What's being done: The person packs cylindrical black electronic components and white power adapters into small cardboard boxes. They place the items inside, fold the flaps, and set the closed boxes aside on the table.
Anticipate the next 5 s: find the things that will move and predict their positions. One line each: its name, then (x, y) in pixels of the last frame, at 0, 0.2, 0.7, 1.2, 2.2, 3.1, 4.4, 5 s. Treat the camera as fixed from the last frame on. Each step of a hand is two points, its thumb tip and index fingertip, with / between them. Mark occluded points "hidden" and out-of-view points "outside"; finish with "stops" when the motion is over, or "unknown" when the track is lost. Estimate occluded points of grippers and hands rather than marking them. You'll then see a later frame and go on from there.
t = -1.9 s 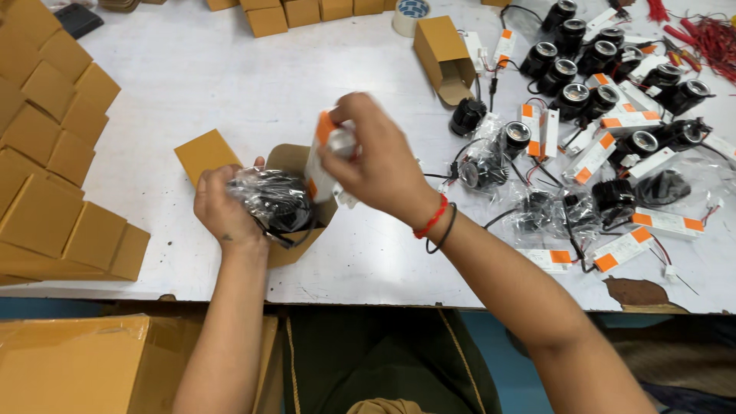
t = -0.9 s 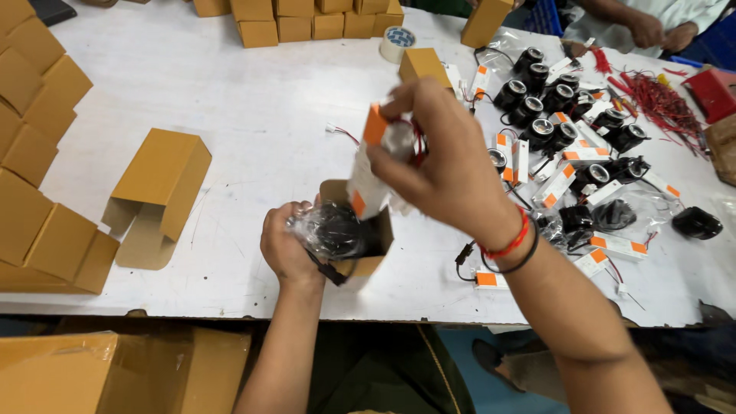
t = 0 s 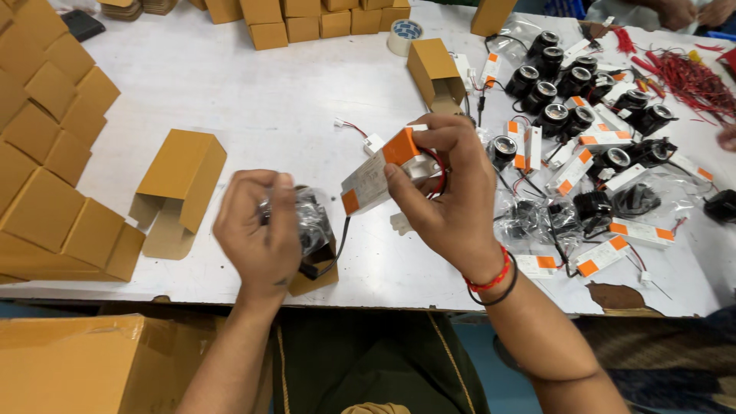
black cylindrical light in plastic wrap: (302, 222) (262, 231) (301, 227) (305, 236) (303, 232) (298, 227) (302, 227) (293, 240)
white and orange power adapter: (382, 171) (354, 190) (332, 205) (325, 208) (328, 213) (331, 212) (330, 222) (331, 225)
left hand: (285, 176)/(280, 200) (205, 201)/(216, 222) (270, 184)/(279, 197) (299, 228)/(279, 218) (296, 264)/(292, 222) (298, 251)/(279, 203) (293, 255)/(305, 253) (287, 298)/(278, 281)
right hand: (391, 167)/(424, 143) (366, 188)/(397, 161) (319, 211)/(327, 191) (319, 220)/(321, 200) (333, 228)/(322, 201) (338, 226)/(321, 207) (337, 232)/(326, 209) (337, 233)/(326, 209)

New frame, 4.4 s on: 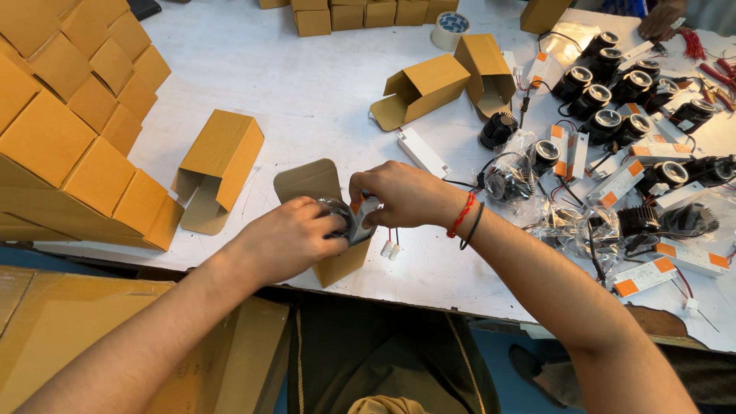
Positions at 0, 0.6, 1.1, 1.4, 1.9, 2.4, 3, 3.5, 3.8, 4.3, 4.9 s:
small brown cardboard box: (336, 241) (336, 241) (336, 241) (336, 241) (336, 241) (332, 236) (356, 242) (369, 255) (381, 255) (387, 260) (392, 268)
black cylindrical light in plastic wrap: (335, 219) (325, 231) (323, 220) (331, 224) (316, 232) (333, 237) (353, 243) (358, 258) (367, 259) (370, 265) (382, 270)
white and orange power adapter: (362, 216) (363, 219) (359, 215) (351, 214) (342, 216) (357, 224) (384, 238) (386, 256) (396, 255) (401, 260) (402, 264)
left hand: (324, 246)/(336, 245) (315, 288)/(308, 270) (327, 249)/(314, 237) (320, 248)/(314, 239) (333, 270)/(249, 209) (352, 267)/(303, 217) (359, 274)/(331, 216) (374, 286)/(354, 231) (379, 294)/(363, 229) (389, 295)/(369, 241) (389, 302)/(364, 249)
right hand: (368, 227)/(359, 203) (368, 228)/(360, 203) (363, 224)/(353, 195) (363, 224)/(349, 197) (351, 229)/(340, 215) (366, 250)/(349, 225) (403, 249)/(381, 229) (418, 244)/(389, 232) (414, 247)/(398, 236) (428, 276)/(408, 233) (426, 288)/(399, 235)

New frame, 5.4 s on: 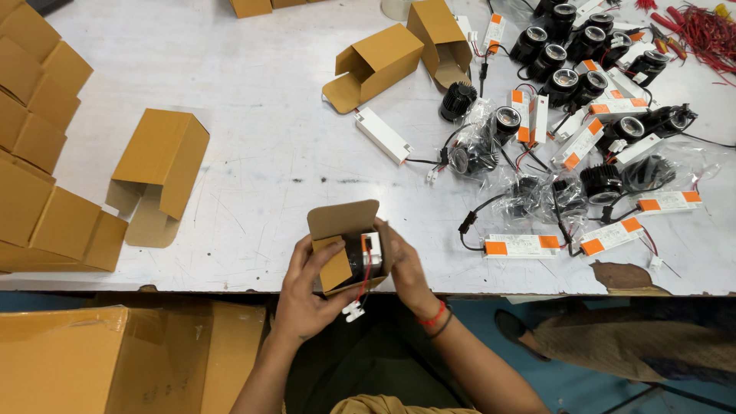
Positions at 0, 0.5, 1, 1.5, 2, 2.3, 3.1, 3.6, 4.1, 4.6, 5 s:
small brown cardboard box: (350, 256) (347, 258) (341, 256) (357, 260) (364, 266) (362, 261) (360, 256) (361, 255) (363, 256) (363, 253) (364, 250)
white and orange power adapter: (371, 251) (373, 246) (378, 248) (383, 249) (382, 263) (382, 263) hidden hidden hidden hidden hidden
left hand: (361, 290)/(342, 241) (355, 291)/(340, 242) (363, 293)/(313, 236) (365, 295)/(298, 231) (368, 301)/(338, 236) (371, 293)/(335, 224) (376, 290)/(358, 247) (363, 267)/(328, 224) (339, 254)/(329, 235) (358, 275)/(336, 236) (344, 275)/(338, 225)
right hand: (396, 243)/(372, 217) (369, 291)/(358, 282) (365, 271)/(367, 266) (440, 243)/(405, 210) (397, 286)/(374, 231) (395, 280)/(372, 230) (394, 264)/(379, 240) (379, 250)/(385, 226) (391, 257)/(389, 249) (379, 274)/(388, 240) (379, 272)/(371, 258)

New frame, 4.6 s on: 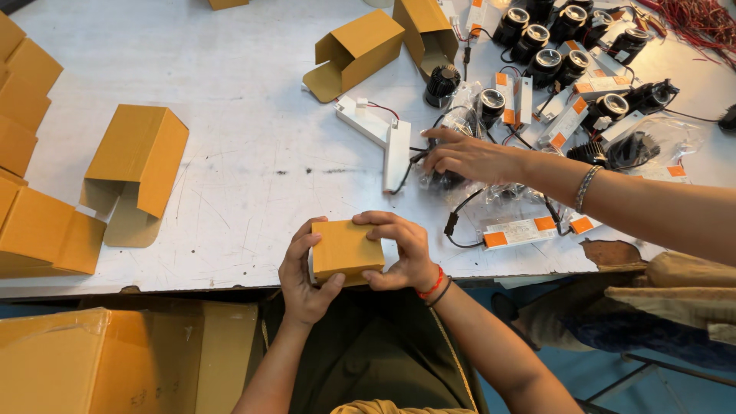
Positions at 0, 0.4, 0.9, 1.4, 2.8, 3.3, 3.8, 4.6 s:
left hand: (341, 273)/(318, 234) (326, 274)/(319, 223) (347, 272)/(328, 229) (330, 267)/(326, 228) (325, 274)/(331, 245) (307, 269)/(308, 227) (323, 300)/(310, 254) (355, 279)/(377, 225)
right hand: (362, 271)/(371, 236) (362, 269)/(353, 256) (361, 268)/(356, 250) (361, 267)/(355, 253) (345, 292)/(353, 275) (351, 286)/(364, 235) (376, 293)/(378, 227) (393, 270)/(400, 222)

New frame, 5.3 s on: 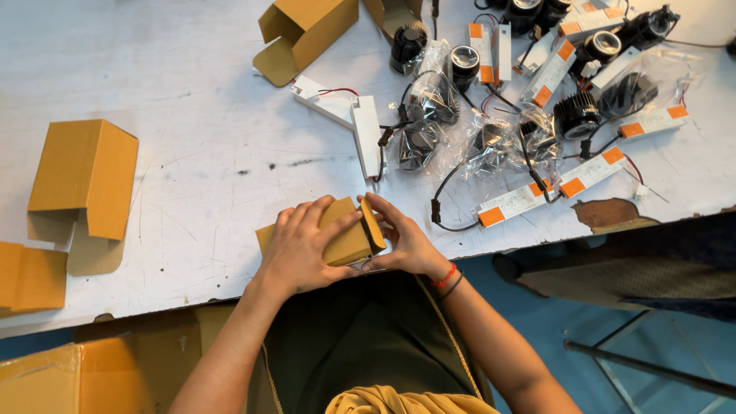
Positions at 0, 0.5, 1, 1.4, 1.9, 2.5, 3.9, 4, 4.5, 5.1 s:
small brown cardboard box: (322, 237) (321, 243) (321, 242) (323, 240) (319, 241) (321, 243) (321, 246) (321, 248) (321, 252) (320, 254)
left hand: (357, 273)/(356, 212) (354, 281)/(355, 226) (347, 273)/(347, 215) (352, 272)/(350, 217) (354, 274)/(352, 215) (355, 274)/(351, 212) (351, 278)/(359, 219) stops
right hand: (367, 269)/(367, 196) (364, 270)/(362, 199) (367, 232)/(367, 199) (366, 228)/(364, 201) (362, 226)/(365, 202) (375, 245)/(367, 209) (370, 241)/(366, 212) (377, 233)/(365, 211) (377, 234)/(364, 212) (370, 246)/(362, 217)

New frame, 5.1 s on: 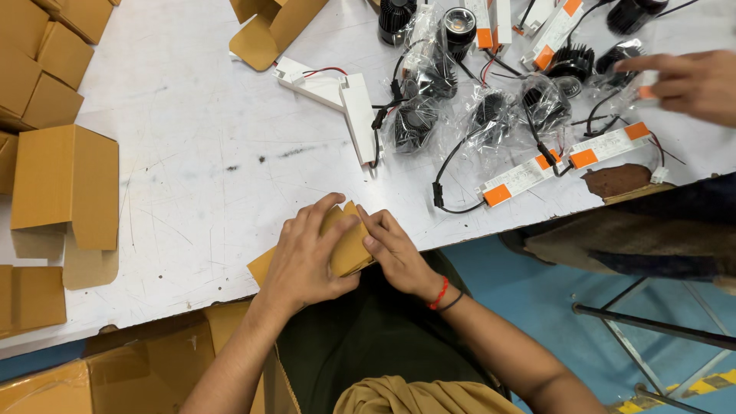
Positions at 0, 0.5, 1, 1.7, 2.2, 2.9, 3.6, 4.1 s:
small brown cardboard box: (315, 251) (318, 251) (319, 248) (318, 253) (317, 262) (315, 241) (319, 228) (323, 229)
left hand: (352, 274)/(354, 217) (355, 270)/(348, 215) (363, 258)/(344, 212) (357, 271)/(337, 199) (363, 289)/(343, 204) (346, 259)/(343, 199) (342, 270)/(348, 221) (343, 266)/(350, 221)
right hand: (367, 238)/(357, 208) (374, 230)/(360, 207) (374, 227)/(363, 204) (371, 229)/(360, 208) (368, 231)/(356, 208) (360, 231)/(347, 200) (360, 255)/(356, 219) (371, 249)/(366, 231)

